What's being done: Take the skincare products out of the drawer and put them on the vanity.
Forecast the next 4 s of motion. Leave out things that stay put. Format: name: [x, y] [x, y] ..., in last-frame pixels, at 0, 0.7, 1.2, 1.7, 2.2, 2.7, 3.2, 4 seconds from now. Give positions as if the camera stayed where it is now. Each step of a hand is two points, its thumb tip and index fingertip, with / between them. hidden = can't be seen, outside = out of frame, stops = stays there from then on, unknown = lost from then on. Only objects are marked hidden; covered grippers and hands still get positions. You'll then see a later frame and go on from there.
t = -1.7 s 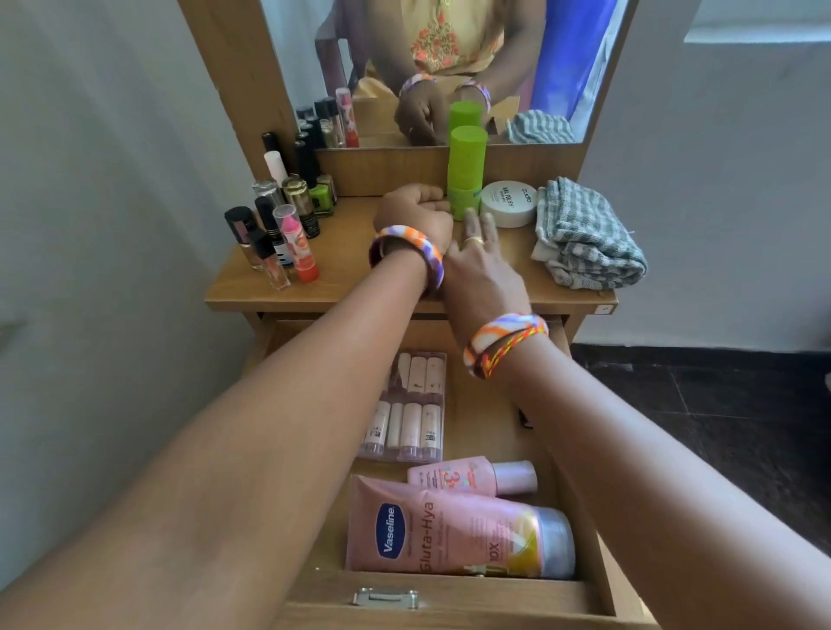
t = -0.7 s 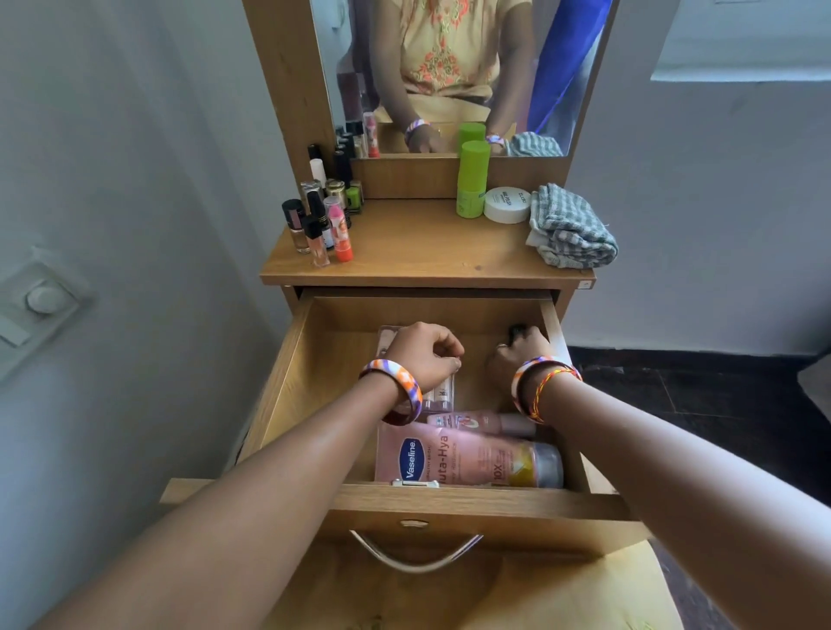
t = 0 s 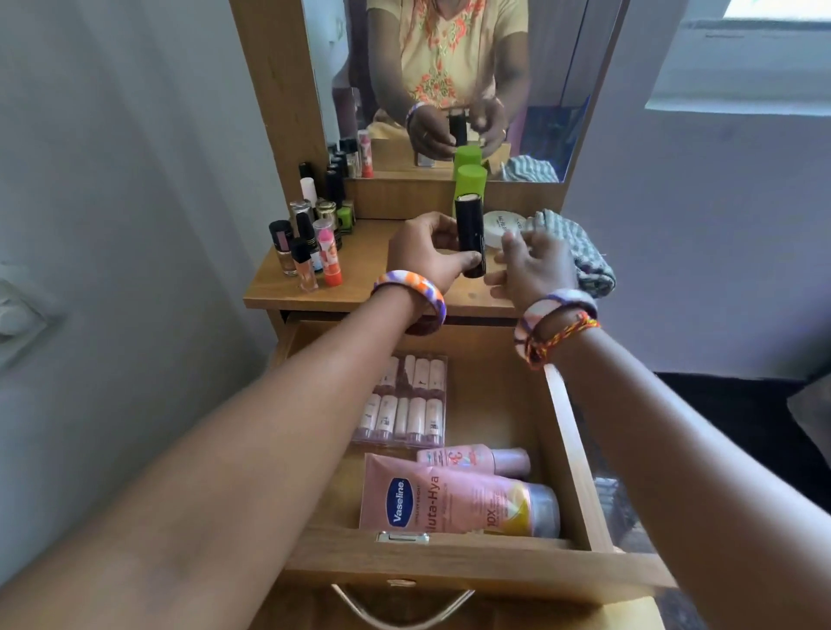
black cosmetic stick: [470, 235] [520, 221] [520, 227] stops
pink Vaseline lotion tube: [454, 501] [454, 501] [454, 501] [454, 501] [453, 500] [437, 301] [400, 258] [388, 234]
small pink bottle: [473, 460] [473, 460] [473, 460] [473, 460] [465, 449] [491, 203] [486, 238] [424, 244]
left hand: [477, 257]/[466, 235] [508, 244]/[511, 218] [487, 254]/[489, 235] [458, 375]/[460, 377] [420, 486]/[418, 476] [405, 276]/[410, 281] [364, 251]/[351, 254] [403, 271]/[359, 225]
right hand: [499, 226]/[492, 241] [502, 277]/[516, 237] [504, 283]/[500, 251] [466, 387]/[464, 381] [492, 450]/[490, 440] [516, 219]/[518, 194] [500, 253]/[518, 249] [432, 268]/[427, 245]

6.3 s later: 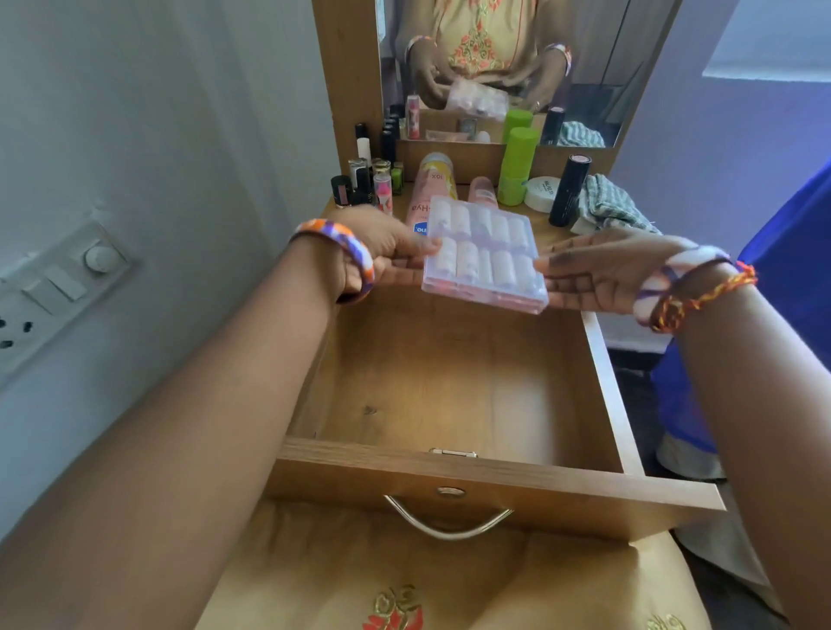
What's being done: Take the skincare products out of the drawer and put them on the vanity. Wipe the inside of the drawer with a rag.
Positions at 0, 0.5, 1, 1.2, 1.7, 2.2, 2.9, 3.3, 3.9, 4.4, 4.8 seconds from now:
clear box of small tubes: [484, 253] [470, 180] [474, 179] [475, 178] [475, 182] [467, 178] stops
checked rag: [613, 210] [613, 210] [613, 210] [613, 210] [613, 210] [613, 210] [632, 209] [678, 231] [497, 341] [478, 391] [470, 391]
right hand: [533, 267]/[530, 265] [485, 226]/[491, 199] [479, 213]/[493, 180] [478, 216]/[494, 183] [474, 227]/[506, 185] [510, 206]/[543, 157] [634, 233]/[623, 234] [705, 226]/[676, 205] [543, 283]/[496, 271] [502, 356]/[506, 354] [423, 386]/[454, 409]

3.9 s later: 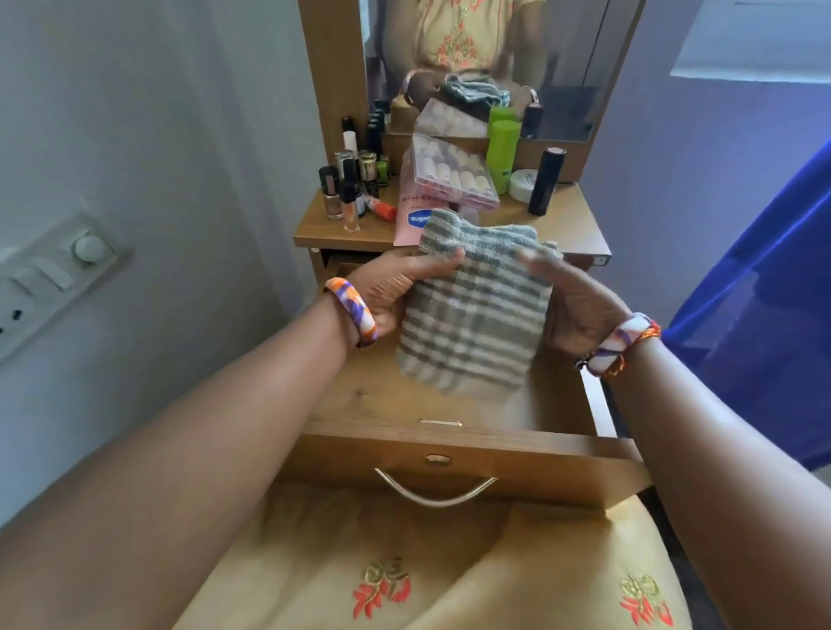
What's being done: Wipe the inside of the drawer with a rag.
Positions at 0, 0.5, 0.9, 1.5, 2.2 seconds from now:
checked rag: [476, 304] [466, 366] [465, 370] [398, 333] [400, 333]
left hand: [464, 259]/[474, 256] [404, 317]/[394, 335] [334, 293]/[293, 295] [328, 285]/[319, 309] [329, 287]/[320, 311]
right hand: [520, 259]/[478, 253] [487, 338]/[490, 336] [411, 368]/[441, 390] [357, 346]/[355, 314] [381, 351]/[367, 323]

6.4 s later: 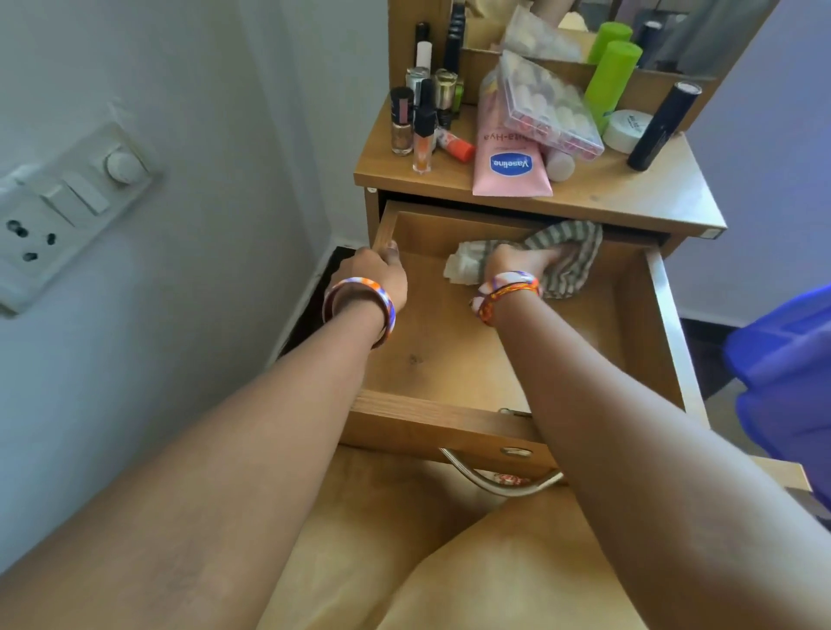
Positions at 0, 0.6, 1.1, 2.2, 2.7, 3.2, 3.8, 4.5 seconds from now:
checked rag: [539, 258] [397, 255] [423, 310] [592, 399] [551, 347] [434, 345] [440, 296] [569, 400]
left hand: [387, 240]/[374, 269] [355, 257]/[379, 271] [354, 247]/[378, 281] [381, 259]/[370, 268] stops
right hand: [512, 242]/[551, 236] [401, 278]/[372, 236] [430, 308]/[394, 275] [575, 368]/[540, 399] [574, 314]/[596, 294] [453, 373]/[435, 327] [427, 331]/[406, 290] [597, 395]/[603, 399]

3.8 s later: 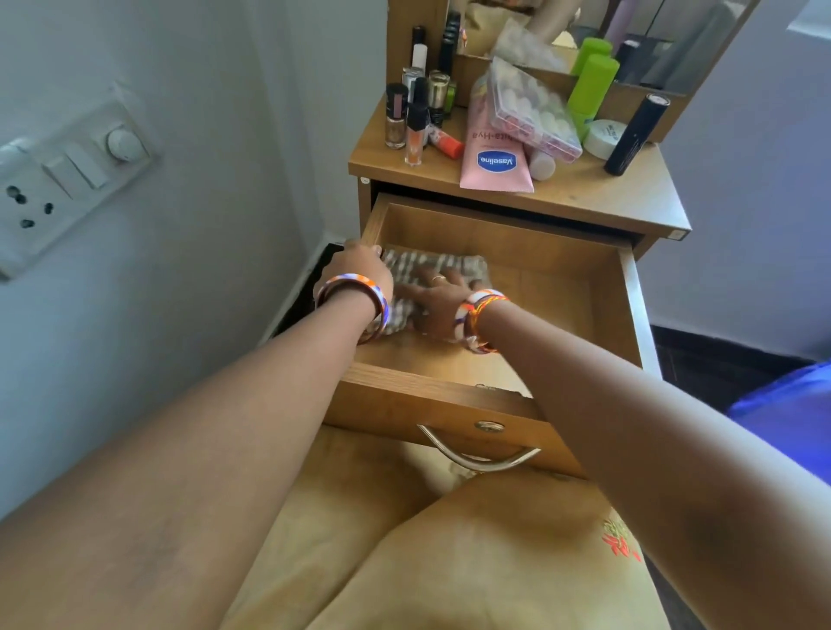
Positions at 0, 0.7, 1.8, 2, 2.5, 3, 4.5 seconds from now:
checked rag: [426, 286] [543, 387] [608, 357] [606, 337] [602, 261] [488, 243] [292, 379]
left hand: [367, 248]/[354, 259] [369, 246]/[357, 257] [367, 248]/[352, 250] [367, 249]/[349, 255] [370, 247]/[349, 257] [372, 245]/[355, 259] [335, 295]/[327, 299]
right hand: [412, 318]/[394, 279] [569, 382]/[575, 386] [632, 368]/[678, 335] [615, 346]/[660, 324] [595, 316]/[588, 319] [478, 243]/[472, 195] [304, 381]/[273, 333]

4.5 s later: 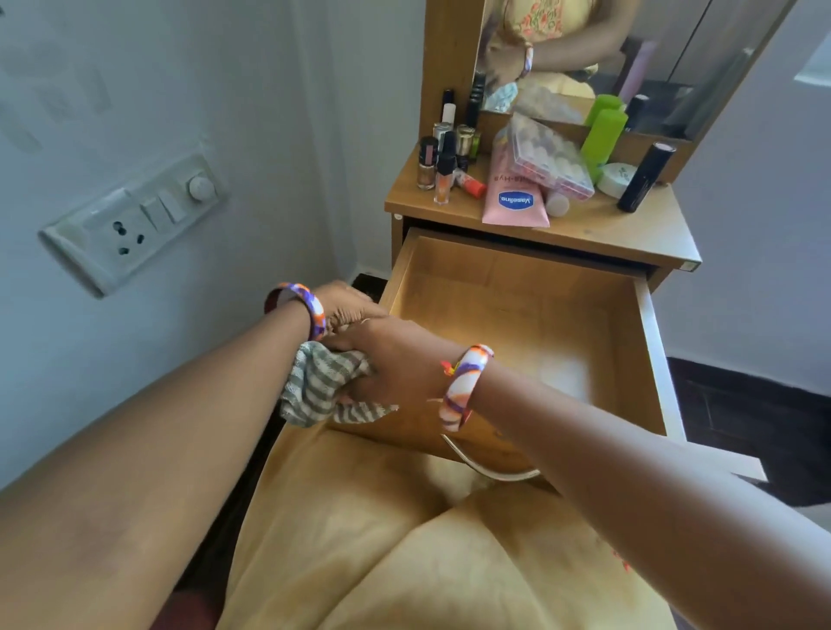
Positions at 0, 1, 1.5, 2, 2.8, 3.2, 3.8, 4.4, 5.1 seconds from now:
checked rag: [330, 384] [655, 454] [751, 422] [707, 472] [637, 331] [565, 317] [530, 316] [510, 338] [510, 340]
left hand: [367, 316]/[360, 319] [509, 334]/[509, 327] [505, 339]/[502, 336] [504, 341]/[500, 341] [529, 350]/[554, 312] [542, 294]/[556, 297] [506, 274]/[505, 287] [476, 316]/[448, 292] [522, 291]/[522, 319]
right hand: [340, 385]/[316, 344] [645, 473]/[643, 449] [735, 434]/[714, 408] [704, 514]/[674, 464] [601, 333]/[604, 295] [612, 267]/[547, 276] [557, 312]/[546, 311] [551, 348]/[565, 289] [520, 334]/[537, 262]

